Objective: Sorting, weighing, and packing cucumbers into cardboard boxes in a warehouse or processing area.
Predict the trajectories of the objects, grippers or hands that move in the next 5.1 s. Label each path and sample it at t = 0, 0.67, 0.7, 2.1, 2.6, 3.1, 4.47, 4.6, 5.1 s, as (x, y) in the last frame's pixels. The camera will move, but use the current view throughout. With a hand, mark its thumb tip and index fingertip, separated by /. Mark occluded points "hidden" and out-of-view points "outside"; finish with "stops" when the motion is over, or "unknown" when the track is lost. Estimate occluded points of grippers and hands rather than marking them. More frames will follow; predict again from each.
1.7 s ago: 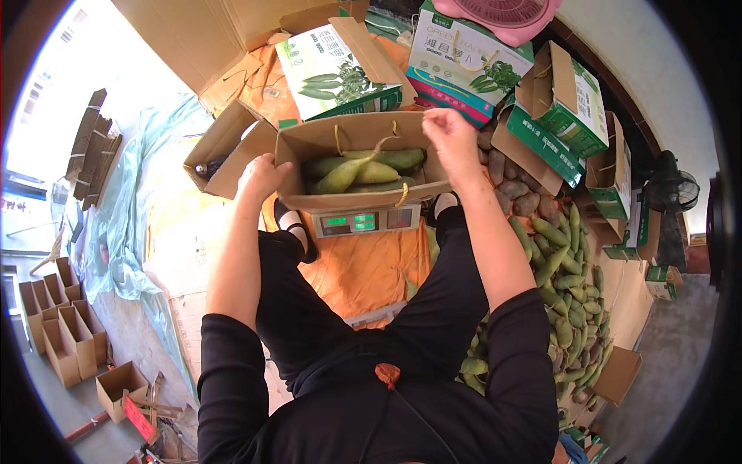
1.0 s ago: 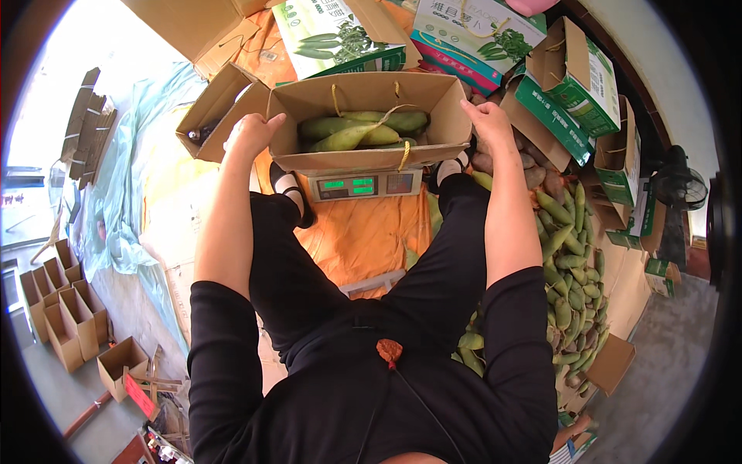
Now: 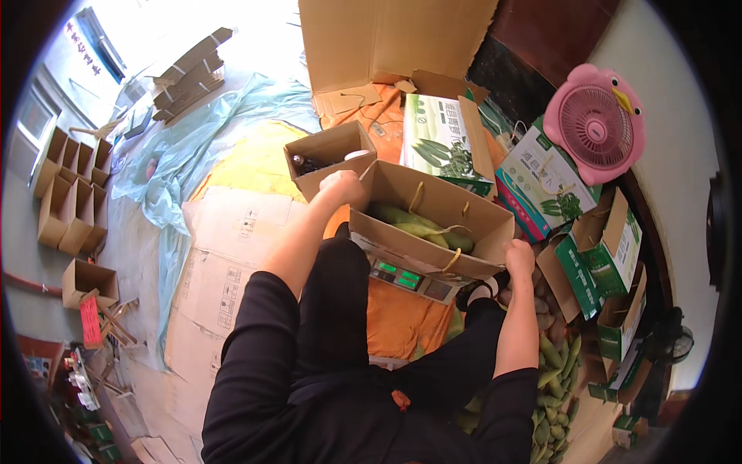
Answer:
cardboard box of green cucumbers: (429, 220) (234, 261) (224, 273) hidden hidden hidden hidden hidden hidden
green and white carton with yellow handles: (605, 241) (605, 241) (605, 241) (605, 241) (605, 241) (605, 241) (608, 270) (605, 290) (571, 283)
left hand: (356, 191)/(351, 188) (198, 289)/(193, 287) (192, 299)/(187, 298) (275, 343)/(274, 338) (276, 330)/(275, 328) (361, 213)/(363, 207) (409, 256)/(411, 248) (411, 255)/(413, 246) (419, 235)/(420, 230)
right hand: (506, 244)/(510, 249) (314, 237)/(323, 237) (300, 246)/(311, 246) (492, 261)/(489, 259) (544, 282)/(541, 282) (563, 271)/(568, 270) (606, 280)/(605, 285) (617, 304)/(617, 302) (618, 317)/(616, 305)

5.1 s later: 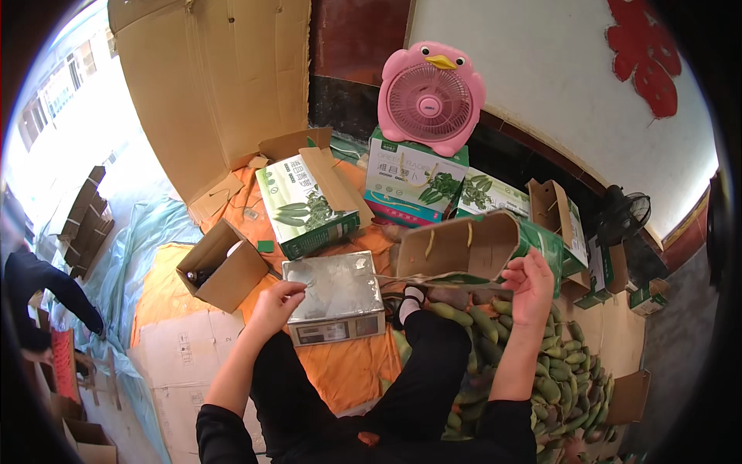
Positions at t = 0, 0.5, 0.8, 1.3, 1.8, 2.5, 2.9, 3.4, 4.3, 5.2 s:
green and white carton with yellow handles: (481, 253) (350, 226) (301, 248) (324, 257) (347, 273) (347, 278) (338, 277) (333, 273) (327, 271) (332, 275)
green cucumber with long thin root: hidden hidden hidden hidden hidden hidden hidden (459, 393) (325, 271) (356, 281)
left hand: (302, 297)/(304, 292) (286, 248)/(307, 243) (305, 263)/(306, 249) (312, 304)/(316, 294) (313, 310)/(316, 299) (297, 316)/(299, 294) (301, 322)/(304, 307) (294, 311)/(297, 310) (288, 310)/(293, 304) (285, 311)/(287, 301)
right hand: (531, 258)/(524, 248) (367, 361)/(365, 356) (376, 348)/(372, 338) (473, 319)/(470, 315) (418, 401)/(416, 402) (423, 412)/(427, 406) (431, 412)/(431, 408) (449, 403)/(460, 395) (350, 280)/(343, 264) (503, 380)/(510, 380)

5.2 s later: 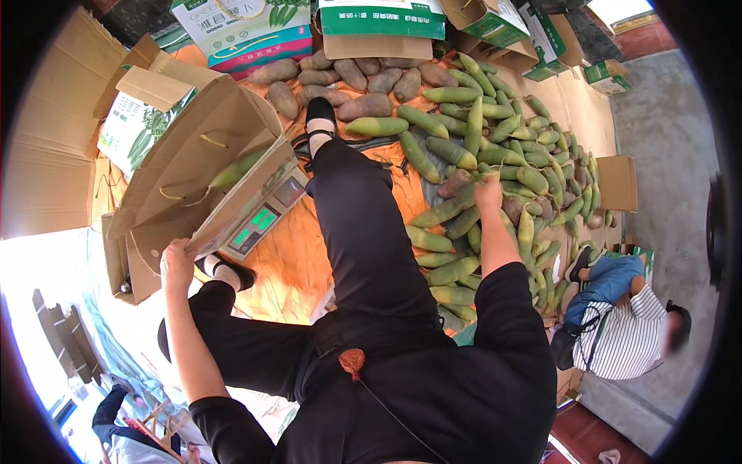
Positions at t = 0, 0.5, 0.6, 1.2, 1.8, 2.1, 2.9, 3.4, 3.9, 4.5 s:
thick green cucumber with yellowish tip: (478, 189) (479, 187) (485, 187) (369, 99) (229, 171) hidden hidden (263, 152) (263, 152) hidden
long pale green cucumber: (464, 222) hidden hidden hidden hidden hidden (471, 221) (467, 214) (436, 112) (201, 177)
right hand: (477, 182)/(484, 179) (461, 183)/(477, 197) (469, 182)/(477, 192) (393, 135)/(389, 102) (234, 171)/(214, 149) (353, 116)/(350, 97) (474, 204)/(483, 206) (461, 210)/(478, 204) (455, 118)/(459, 100) (196, 170)/(204, 148)

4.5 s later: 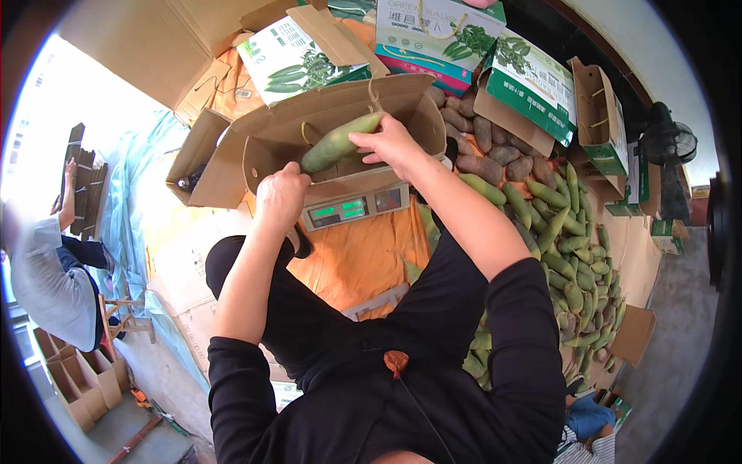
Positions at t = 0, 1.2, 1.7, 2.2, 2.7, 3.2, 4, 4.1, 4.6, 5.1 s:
long pale green cucumber: (342, 140) hidden (395, 159) stops
light green cucumber: hidden hidden hidden (484, 288) (530, 203) (359, 123) (365, 155) stops
left hand: (299, 188)/(303, 188) (295, 188)/(296, 184) (299, 190)/(300, 187) (299, 193)/(302, 193) (307, 193)/(307, 188) (290, 174)/(292, 163) (235, 255)/(242, 248) (230, 260)/(237, 252) (210, 259)/(220, 251) (200, 189)/(205, 177)
right hand: (353, 133)/(363, 120) (455, 286)/(459, 278) (454, 302)/(455, 291) (464, 293)/(468, 284) (548, 219)/(560, 205) (369, 115)/(377, 96) (497, 225)/(493, 225) (479, 249)/(473, 252) (441, 294)/(440, 291) (440, 298)/(446, 293)

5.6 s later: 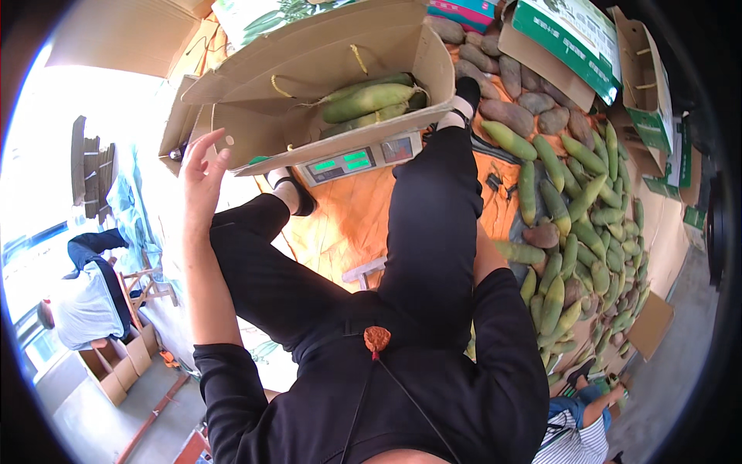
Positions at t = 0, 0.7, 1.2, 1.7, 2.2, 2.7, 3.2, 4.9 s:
plump cucumber with dark green end: hidden (504, 195) (435, 64) (325, 126) stops
left hand: (226, 153)/(222, 133) (250, 159)/(243, 136) (264, 169)/(264, 152) (266, 166)/(270, 152) (265, 167)/(266, 150) (264, 168)/(264, 148) (265, 169)/(264, 150) (267, 163)/(266, 144)
right hand: (455, 201)/(465, 185) (492, 223)/(504, 209) (463, 114)/(463, 52) (327, 94)/(317, 65) (505, 183)/(506, 178) (483, 213)/(485, 207) (473, 223)/(477, 216) (502, 230)/(504, 225)

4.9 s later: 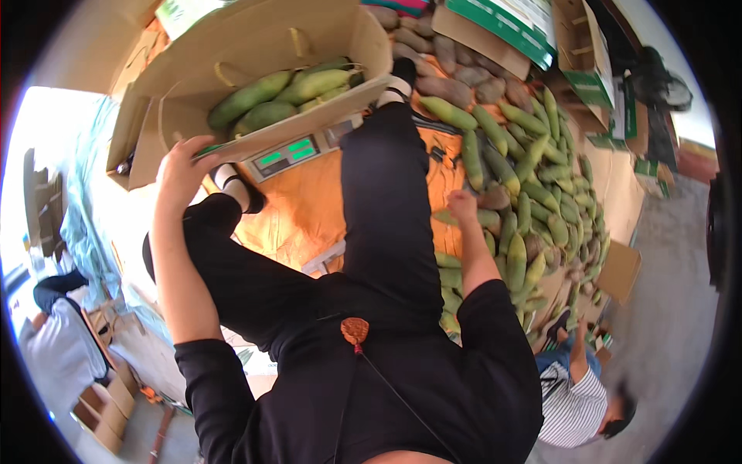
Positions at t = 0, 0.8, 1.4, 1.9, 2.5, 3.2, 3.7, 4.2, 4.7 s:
tapered yellow-green cucumber: hidden hidden hidden (474, 202) (502, 95) (231, 105) stops
left hand: (212, 159)/(209, 140) (215, 150)/(212, 132) (212, 158)/(209, 142) (215, 160)/(210, 144) (218, 159)/(214, 144) (213, 158)/(210, 141) (195, 143)/(191, 127) (155, 128)/(138, 125) (178, 134)/(171, 128)
right hand: (448, 197)/(449, 193) (411, 227)/(417, 228) (422, 216)/(426, 221) (495, 192)/(486, 189) (596, 78)/(571, 70) (372, 10)/(366, 13) (410, 28)/(409, 29) (378, 36)/(379, 38) (366, 45)/(372, 41)

